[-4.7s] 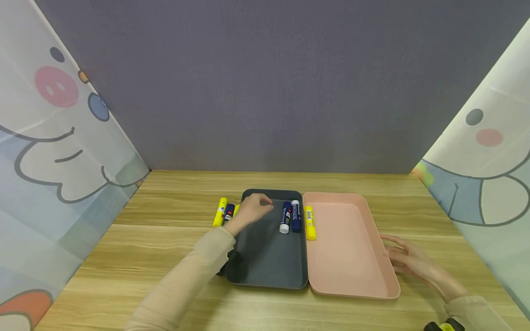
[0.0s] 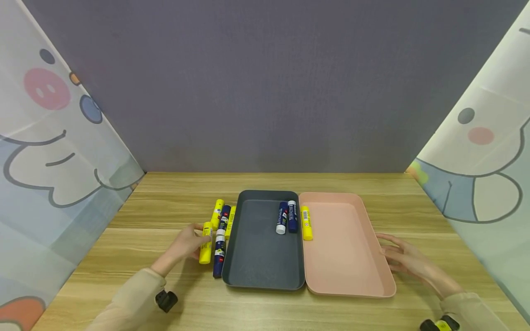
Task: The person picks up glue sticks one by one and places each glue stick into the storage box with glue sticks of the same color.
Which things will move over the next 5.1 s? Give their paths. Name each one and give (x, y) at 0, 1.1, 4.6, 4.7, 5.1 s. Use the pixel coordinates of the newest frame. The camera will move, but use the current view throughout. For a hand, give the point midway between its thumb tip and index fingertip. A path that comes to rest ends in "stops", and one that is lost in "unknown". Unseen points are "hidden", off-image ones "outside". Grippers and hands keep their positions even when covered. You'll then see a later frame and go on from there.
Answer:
yellow glue stick: (206, 243) (233, 224) (322, 236) (322, 238) (324, 243)
left hand: (202, 239) (230, 218) (326, 235) stops

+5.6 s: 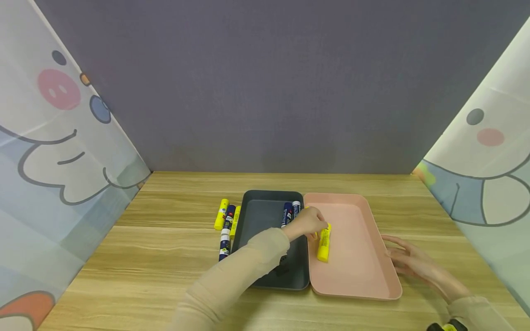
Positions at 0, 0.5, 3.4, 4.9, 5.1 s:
left hand: (327, 229) (318, 224) (217, 212) stops

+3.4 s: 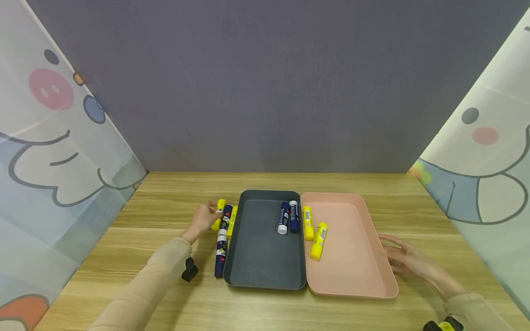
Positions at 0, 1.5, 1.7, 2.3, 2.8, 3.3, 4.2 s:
yellow glue stick: (218, 214) (217, 215) (216, 214) (216, 210) (220, 204) (231, 197) (259, 193)
left hand: (214, 213) (212, 216) (212, 216) (211, 210) (215, 204) (227, 198) (257, 193)

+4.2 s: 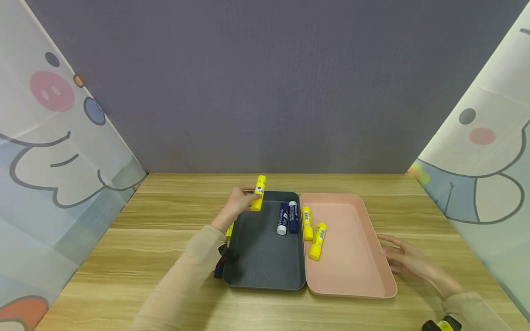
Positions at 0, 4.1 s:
yellow glue stick: (258, 193) (364, 245)
left hand: (257, 194) (341, 225)

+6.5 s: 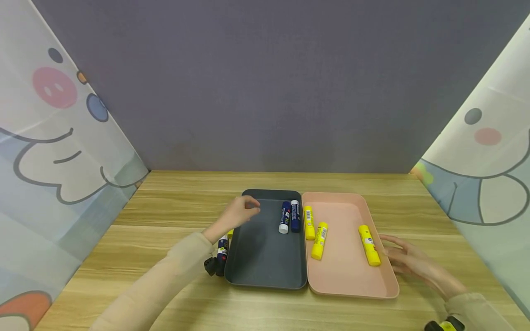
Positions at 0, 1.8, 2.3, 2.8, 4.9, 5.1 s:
navy glue stick with white base: (226, 219) (226, 219) (227, 218) (227, 218) (243, 205) (250, 205)
left hand: (259, 211) (221, 217) (222, 218) (223, 218) (241, 201) (248, 201)

